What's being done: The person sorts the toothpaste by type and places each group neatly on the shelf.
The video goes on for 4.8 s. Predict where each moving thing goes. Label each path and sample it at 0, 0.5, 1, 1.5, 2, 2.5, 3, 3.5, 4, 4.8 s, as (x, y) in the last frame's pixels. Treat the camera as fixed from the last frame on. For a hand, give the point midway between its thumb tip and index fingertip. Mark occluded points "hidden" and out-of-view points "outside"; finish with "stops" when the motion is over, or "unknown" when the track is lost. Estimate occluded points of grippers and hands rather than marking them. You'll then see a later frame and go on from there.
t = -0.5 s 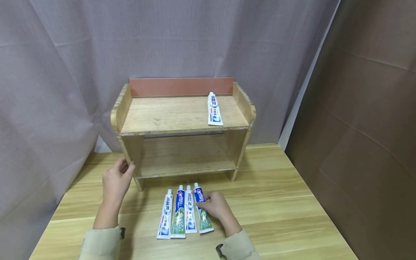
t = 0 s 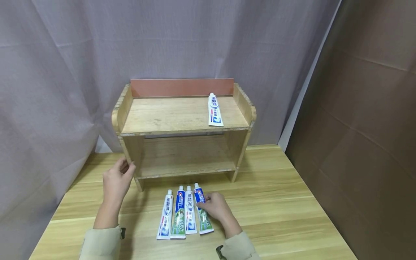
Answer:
blue and green Crest toothpaste tube: (203, 211) (203, 211) (203, 211) (205, 210) (205, 208) (205, 208) (206, 207) (207, 205) (207, 202) (207, 196)
right hand: (207, 204) (207, 204) (208, 205) (209, 203) (210, 202) (210, 202) (211, 199) (210, 198) (211, 195) (212, 190)

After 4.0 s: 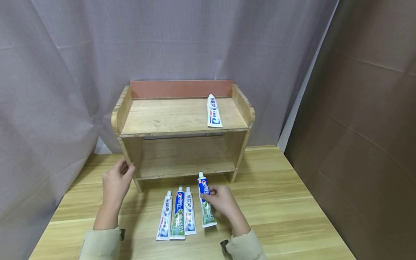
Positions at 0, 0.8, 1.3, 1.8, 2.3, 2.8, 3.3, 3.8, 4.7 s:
blue and green Crest toothpaste tube: (206, 202) (206, 197) (206, 192) (205, 188) (205, 185) (206, 180) (206, 174) (209, 166) (211, 160)
right hand: (210, 195) (211, 190) (211, 184) (210, 182) (210, 179) (210, 174) (212, 168) (215, 161) (216, 155)

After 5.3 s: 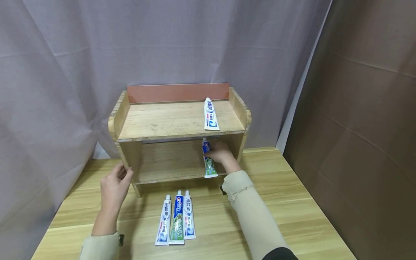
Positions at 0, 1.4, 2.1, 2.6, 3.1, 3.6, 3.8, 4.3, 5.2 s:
right hand: (213, 152) (215, 152) (216, 155) (215, 155) (216, 155) (216, 165) (210, 174) (198, 202) (196, 211)

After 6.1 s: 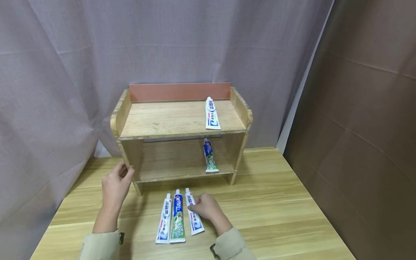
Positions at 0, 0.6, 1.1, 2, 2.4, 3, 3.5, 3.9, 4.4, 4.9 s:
white toothpaste tube with blue lettering: (193, 213) (194, 213) (195, 212) (195, 205) (196, 200) (195, 192) (193, 181) (193, 170) (193, 164) (191, 141)
right hand: (200, 208) (200, 208) (200, 206) (200, 199) (201, 193) (200, 186) (197, 175) (198, 164) (198, 159) (197, 137)

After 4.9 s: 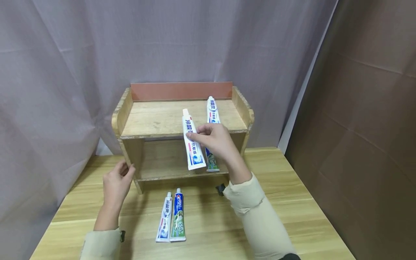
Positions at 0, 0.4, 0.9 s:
white toothpaste tube with blue lettering: (192, 141) (191, 128) (185, 114)
right hand: (198, 136) (197, 122) (192, 110)

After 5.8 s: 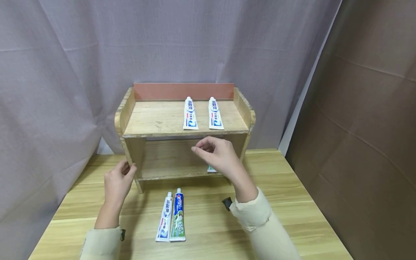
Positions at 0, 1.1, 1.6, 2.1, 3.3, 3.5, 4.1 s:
right hand: (202, 149) (204, 163) (206, 170) (208, 179) (201, 196) (196, 201) (189, 211)

